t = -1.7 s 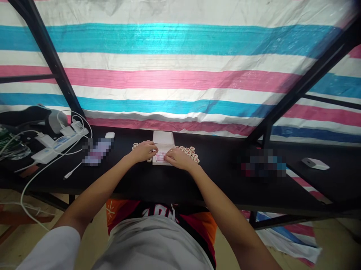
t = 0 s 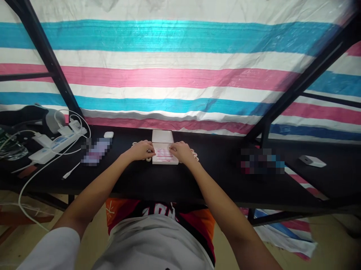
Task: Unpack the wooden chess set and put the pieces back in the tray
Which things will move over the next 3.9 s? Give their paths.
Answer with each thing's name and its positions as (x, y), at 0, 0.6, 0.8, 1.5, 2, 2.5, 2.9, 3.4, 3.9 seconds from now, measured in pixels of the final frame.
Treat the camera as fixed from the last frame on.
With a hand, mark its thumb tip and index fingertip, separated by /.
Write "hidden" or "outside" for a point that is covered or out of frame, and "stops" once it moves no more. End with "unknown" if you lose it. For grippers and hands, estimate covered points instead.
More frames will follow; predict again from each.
round wooden chess piece: hidden hidden (188, 148) (187, 148) (164, 147) stops
left hand: (156, 154)/(155, 155) (155, 152)/(155, 154) (155, 151)/(155, 153) (155, 150)/(156, 151) (156, 153)/(155, 156) (157, 155)/(155, 158) (161, 161)/(159, 163) (166, 162)/(166, 159) (167, 157)/(166, 156)
right hand: (170, 149)/(169, 149) (187, 145)/(185, 143) (189, 148)/(186, 147) (187, 147)/(187, 144) (164, 151)/(163, 151) (168, 149)/(166, 149) (179, 147)/(173, 146) (174, 149)/(171, 147) (175, 150)/(170, 146)

